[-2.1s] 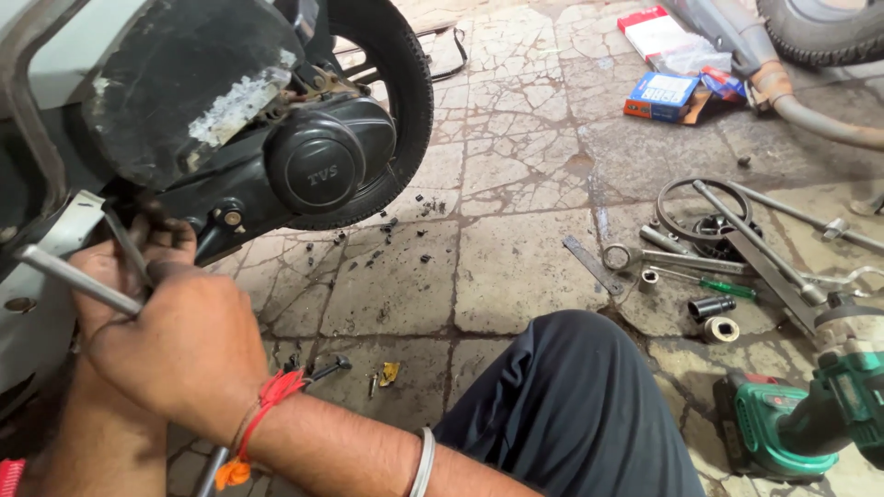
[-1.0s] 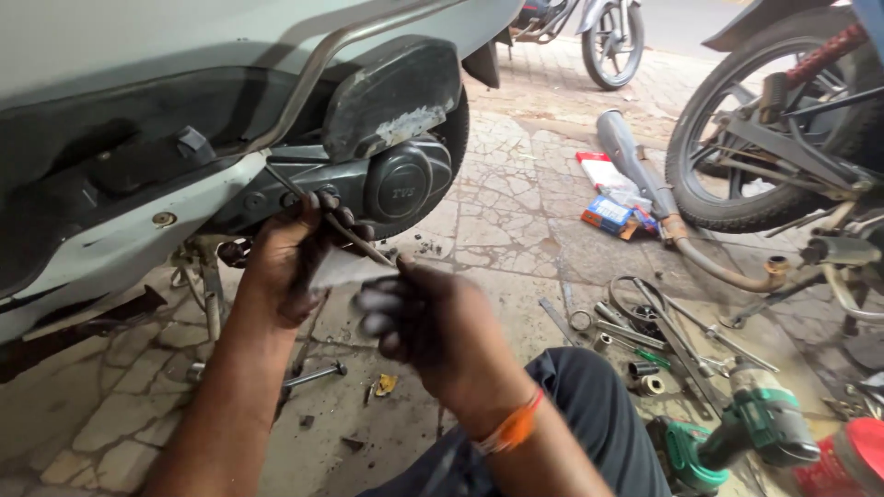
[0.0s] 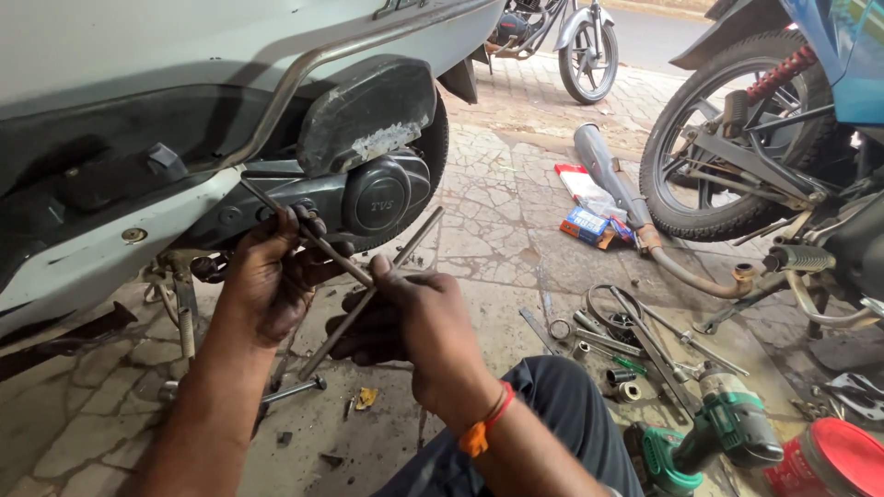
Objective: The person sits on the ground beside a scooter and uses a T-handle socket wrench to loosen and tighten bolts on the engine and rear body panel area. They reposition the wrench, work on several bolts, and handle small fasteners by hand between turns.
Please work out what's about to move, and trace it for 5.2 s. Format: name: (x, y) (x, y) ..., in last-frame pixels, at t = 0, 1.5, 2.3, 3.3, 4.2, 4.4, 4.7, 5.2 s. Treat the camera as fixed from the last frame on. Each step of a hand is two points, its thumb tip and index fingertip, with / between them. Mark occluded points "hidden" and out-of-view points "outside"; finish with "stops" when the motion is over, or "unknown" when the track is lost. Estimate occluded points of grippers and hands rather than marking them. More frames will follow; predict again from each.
T-handle socket wrench: (336, 257) (338, 257) (328, 265) (323, 261) (314, 263) (315, 270) (305, 266) (322, 260)
left hand: (279, 213)/(301, 218) (275, 210)/(294, 218) (266, 211)/(285, 214) (267, 211)/(282, 209) (255, 212)/(277, 211) (254, 208)/(274, 211) (248, 210)/(271, 215) (263, 213)/(291, 221)
right hand: (379, 259)/(362, 304) (378, 264)/(368, 322) (375, 256)/(347, 295) (368, 252)/(364, 298) (337, 237)/(321, 249) (375, 276)/(386, 244) (309, 320)/(284, 218) (357, 226)/(330, 241)

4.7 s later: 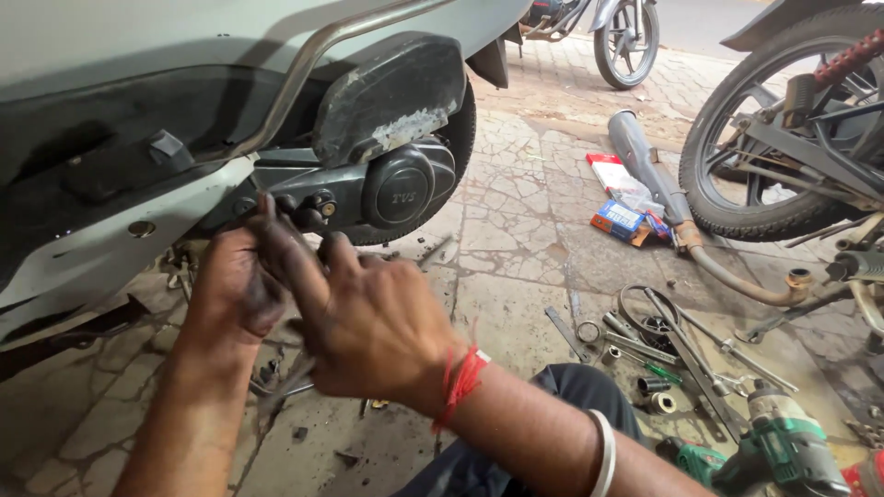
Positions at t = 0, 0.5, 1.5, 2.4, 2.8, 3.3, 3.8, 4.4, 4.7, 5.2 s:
T-handle socket wrench: (315, 262) (333, 256) (315, 227) (285, 242) (293, 259) (294, 260) (304, 244) (323, 223) (319, 217) (343, 242)
left hand: (258, 201)/(282, 206) (274, 204)/(303, 213) (262, 191)/(295, 206) (246, 204)/(271, 212) (251, 200)/(272, 206) (249, 208)/(267, 209) (256, 198)/(280, 202) (257, 178)/(291, 187) (271, 190)/(310, 196) (282, 201)/(312, 211)
right hand: (317, 322)/(291, 212) (370, 221)/(341, 237) (353, 227)/(358, 224) (317, 292)/(311, 242) (289, 300)/(293, 286) (331, 276)/(354, 260) (341, 274)/(345, 256) (361, 262)/(362, 223) (338, 226)/(336, 247) (451, 232)/(462, 195)

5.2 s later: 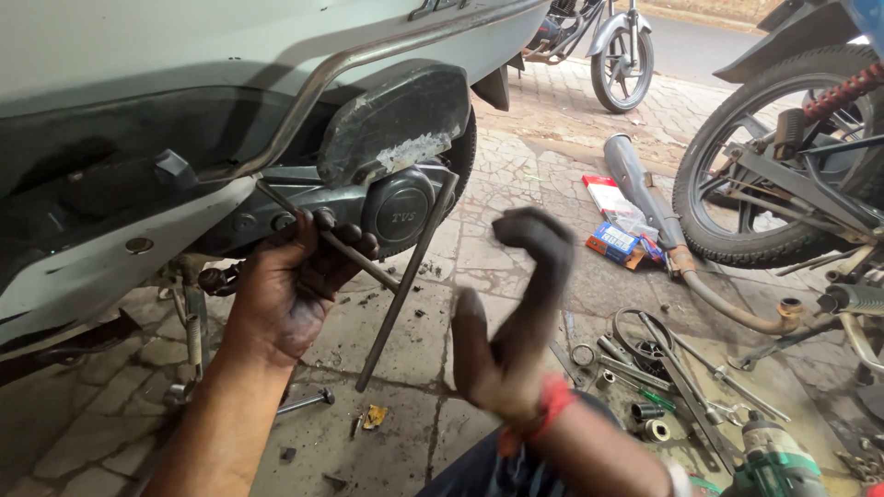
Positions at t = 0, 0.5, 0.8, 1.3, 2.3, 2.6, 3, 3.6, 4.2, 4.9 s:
T-handle socket wrench: (356, 257) (348, 247) (350, 246) (367, 258) (351, 237) (367, 248) (349, 233) (356, 237) (360, 246) (355, 233)
left hand: (298, 212)/(327, 224) (299, 216)/(326, 221) (305, 207)/(331, 213) (302, 210)/(330, 219) (296, 200)/(330, 212) (301, 197)/(330, 211) (304, 197)/(329, 210) (293, 193)/(328, 202) (296, 193)/(323, 209) (297, 192)/(331, 204)
right hand: (475, 260)/(487, 223) (358, 268)/(314, 231) (365, 281)/(364, 251) (495, 279)/(517, 224) (372, 239)/(388, 253) (403, 221)/(411, 226) (362, 281)/(359, 258) (367, 209)/(375, 267) (425, 283)/(391, 218) (370, 246)/(372, 225)

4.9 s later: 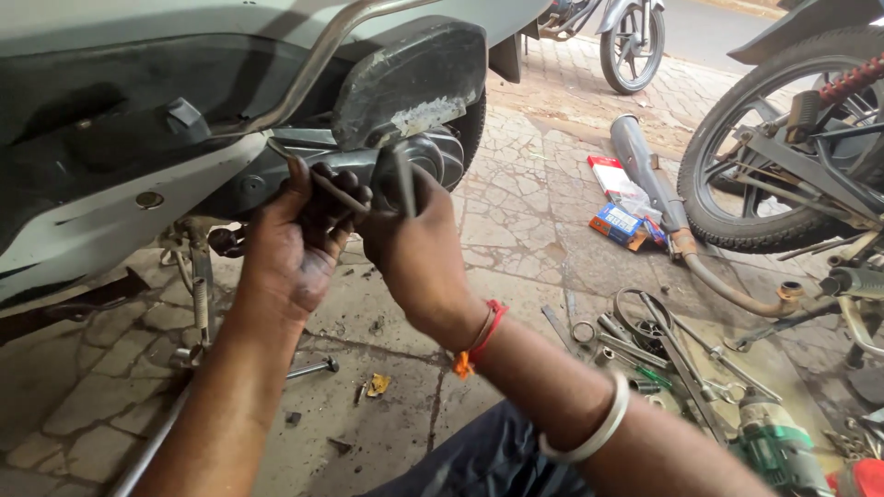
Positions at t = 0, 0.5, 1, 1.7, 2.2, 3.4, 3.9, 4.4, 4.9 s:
T-handle socket wrench: (351, 202) (369, 217) (348, 206) (348, 196) (373, 221) (469, 383) (412, 364) (292, 341) (307, 326)
small metal bolt: (359, 393) (359, 393) (359, 393) (359, 393) (362, 390) (372, 291) (298, 290) (187, 282) (202, 269)
left hand: (291, 159)/(326, 173) (310, 175)/(333, 183) (298, 175)/(326, 187) (330, 208)/(349, 236) (374, 376)/(349, 361) (372, 288)/(377, 300) (316, 278)/(328, 288) (243, 258)/(255, 255) (264, 244)/(275, 240)
right hand: (366, 212)/(369, 192) (418, 186)/(400, 189) (351, 249)/(324, 217) (376, 210)/(400, 215) (418, 242)/(444, 253) (523, 441)/(550, 433) (471, 425)/(472, 407) (282, 410)/(285, 374) (298, 397)/(300, 357)

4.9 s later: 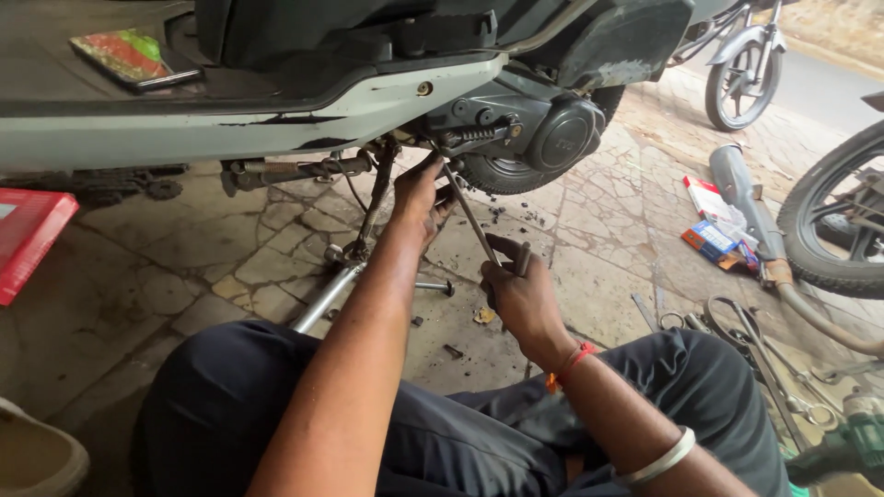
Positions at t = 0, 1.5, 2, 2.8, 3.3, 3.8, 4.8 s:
T-handle socket wrench: (475, 226) (504, 218) (485, 220) (492, 226) (499, 235) (492, 243) (502, 239)
left hand: (443, 158)/(447, 159) (480, 175)/(490, 182) (466, 178)/(473, 181) (468, 186)/(472, 185) (467, 187)/(474, 189) (450, 187)/(454, 190) (451, 177)/(457, 184)
right hand: (486, 264)/(483, 239) (503, 299)/(481, 275) (497, 307)/(499, 257) (536, 254)/(500, 272) (536, 270)/(525, 273) (574, 251)/(526, 283) (566, 281)/(570, 258)

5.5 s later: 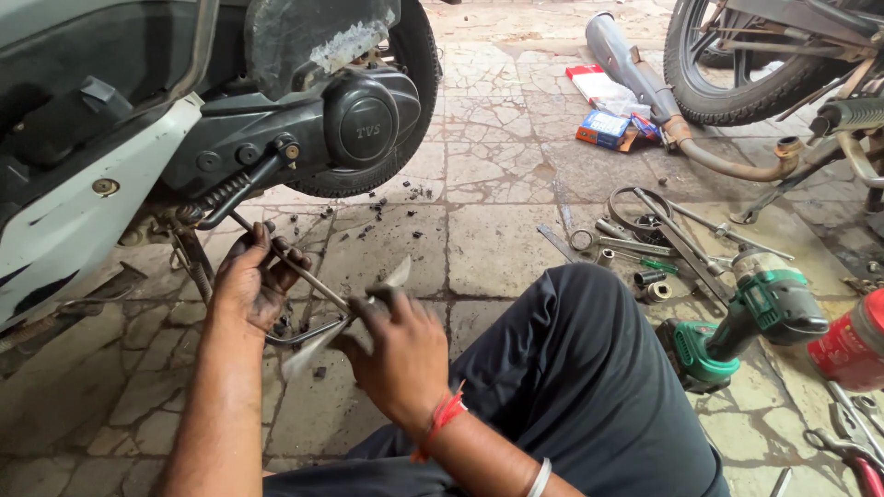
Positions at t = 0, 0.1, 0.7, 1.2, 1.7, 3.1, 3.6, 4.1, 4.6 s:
T-handle socket wrench: (315, 283) (312, 287) (311, 287) (307, 286) (303, 288) (279, 269) (283, 266) (287, 272) (399, 262)
left hand: (259, 227)/(269, 235) (255, 229)/(265, 232) (252, 227)/(262, 232) (249, 225)/(259, 231) (247, 226)/(256, 228) (245, 224)/(244, 217) (246, 219)/(249, 212) (249, 219)/(260, 215) (363, 384)/(353, 341)
right hand: (336, 338)/(352, 299) (371, 298)/(339, 337) (343, 328)/(345, 320) (337, 325)/(343, 343) (352, 331)/(358, 307) (272, 283)/(299, 280) (307, 285)/(289, 291) (314, 296)/(301, 304) (440, 290)/(420, 293)

